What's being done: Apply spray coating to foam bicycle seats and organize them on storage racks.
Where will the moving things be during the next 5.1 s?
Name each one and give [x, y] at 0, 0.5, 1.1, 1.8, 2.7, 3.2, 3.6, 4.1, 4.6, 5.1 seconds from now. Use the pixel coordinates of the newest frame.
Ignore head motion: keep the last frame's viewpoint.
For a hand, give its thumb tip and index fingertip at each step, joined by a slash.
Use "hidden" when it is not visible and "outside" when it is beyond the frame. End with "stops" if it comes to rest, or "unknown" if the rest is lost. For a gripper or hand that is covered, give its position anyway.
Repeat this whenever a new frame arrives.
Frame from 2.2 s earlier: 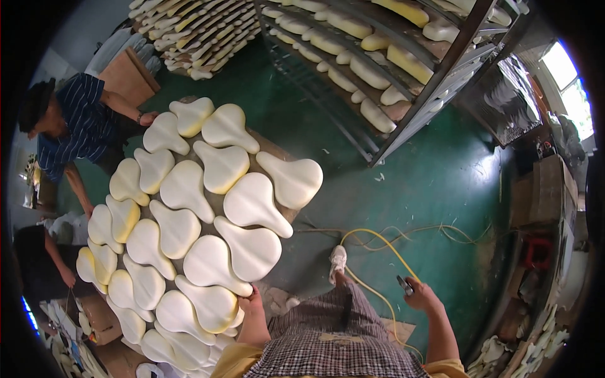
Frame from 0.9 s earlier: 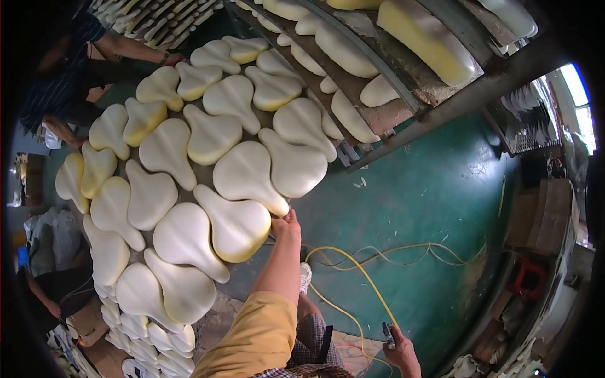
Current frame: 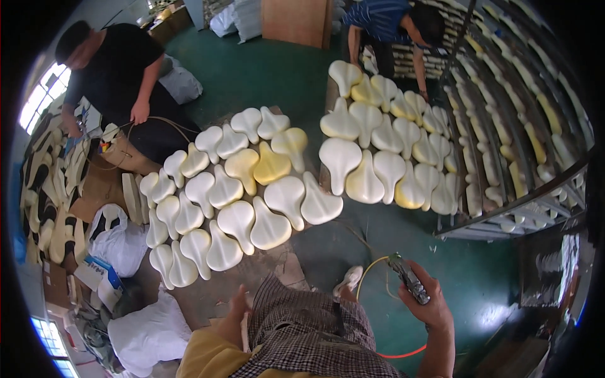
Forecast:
metal spray gun with hoses: [409, 279] [384, 228] [390, 212] [400, 282] [373, 302] [378, 304] [374, 293] [373, 290] [378, 291] [384, 285]
white foam bicycle seat: [320, 202] [320, 202] [320, 202] [320, 202] [352, 208] [339, 199] [334, 188] [324, 193] [325, 189] [315, 197]
left hand: [251, 310]/[241, 284] [251, 310]/[256, 314] [273, 285]/[272, 287] [316, 253]/[315, 256] [336, 238]/[333, 238] [300, 191]/[313, 189] [329, 226]/[330, 204] [332, 229]/[343, 215] [337, 222]/[347, 209] [327, 219]/[338, 204]
right hand: [404, 292]/[408, 263] [378, 242]/[377, 207] [382, 226]/[385, 201] [395, 289]/[402, 274] [369, 307]/[376, 296] [375, 311]/[381, 298] [371, 300]/[376, 287] [372, 297]/[376, 284] [376, 298]/[379, 283] [382, 292]/[385, 278]

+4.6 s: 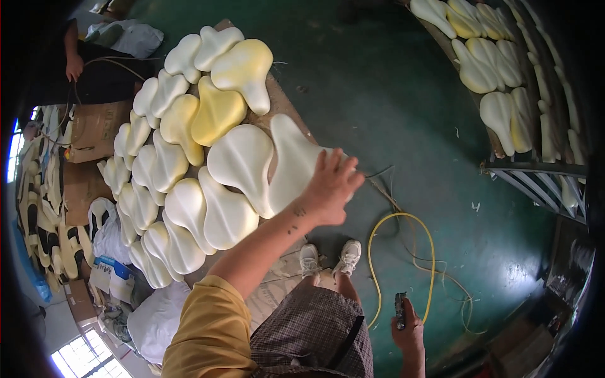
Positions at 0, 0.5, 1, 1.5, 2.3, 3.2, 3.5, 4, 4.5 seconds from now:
metal spray gun with hoses: [401, 311] [410, 315] [456, 360] outside outside hidden hidden outside outside
left hand: [342, 205]/[360, 179] [327, 187]/[345, 157] [286, 286]/[270, 264] [268, 318]/[264, 311] [244, 316]/[245, 310] [237, 325]/[239, 320] [233, 329]/[235, 324] [231, 323]/[232, 319] [226, 329]/[228, 323]
right hand: [396, 321]/[405, 299] [402, 327]/[414, 304] [434, 375]/[459, 336] outside/[481, 366] outside outside unknown

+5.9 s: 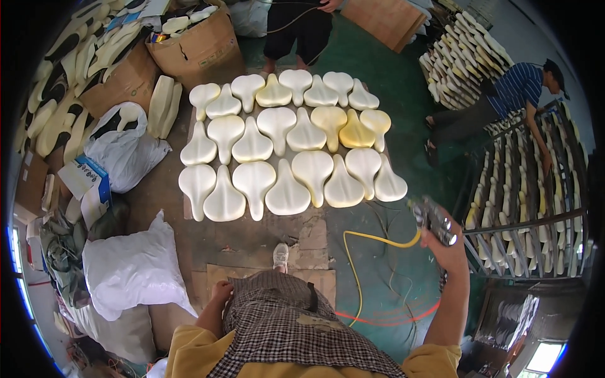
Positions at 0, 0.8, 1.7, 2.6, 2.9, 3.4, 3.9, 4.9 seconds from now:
metal spray gun with hoses: [435, 221] [436, 296] [406, 266] [382, 279] [381, 286] [359, 282] [345, 273] [302, 282]
left hand: [232, 288]/[231, 285] [232, 302]/[229, 299] [217, 302]/[215, 299] [214, 304]/[213, 302] [214, 308]/[213, 306] [214, 310]/[212, 307] [216, 315]/[214, 312] [216, 324]/[215, 321]
right hand: [424, 234]/[428, 208] [425, 308]/[434, 285] [392, 280]/[400, 252] [368, 295]/[375, 266] [368, 303]/[375, 275] [346, 298]/[353, 267] [332, 289]/[338, 256] [294, 298]/[292, 266]

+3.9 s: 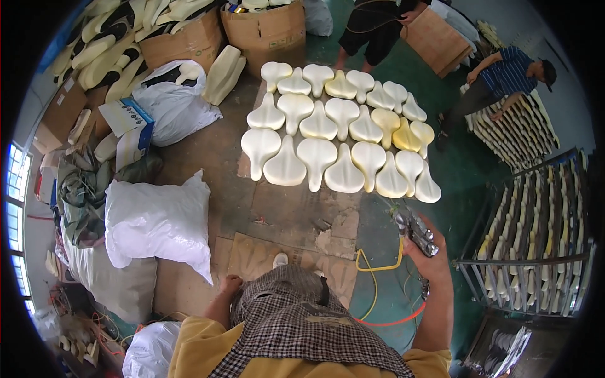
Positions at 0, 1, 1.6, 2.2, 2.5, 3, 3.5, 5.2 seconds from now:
metal spray gun with hoses: [416, 232] [383, 233] [362, 198] [336, 222] [353, 200] [395, 207] [427, 298] [421, 311]
wooden board of foam seats, two deep yellow: [340, 125] [340, 125] [340, 125] [340, 125] [340, 125] [340, 125] [340, 125] [345, 139]
left hand: [241, 281]/[239, 279] [239, 290]/[238, 288] [235, 286]/[234, 284] [235, 281]/[235, 280] [239, 272]/[238, 272] [264, 251]/[261, 253] [344, 222]/[343, 226] [340, 188]/[343, 188]
right hand: [405, 244]/[410, 218] [374, 248]/[376, 219] [351, 216]/[355, 185] [332, 236]/[328, 201] [345, 217]/[347, 184] [388, 220]/[394, 194] [419, 301]/[423, 292] [415, 309]/[419, 309]

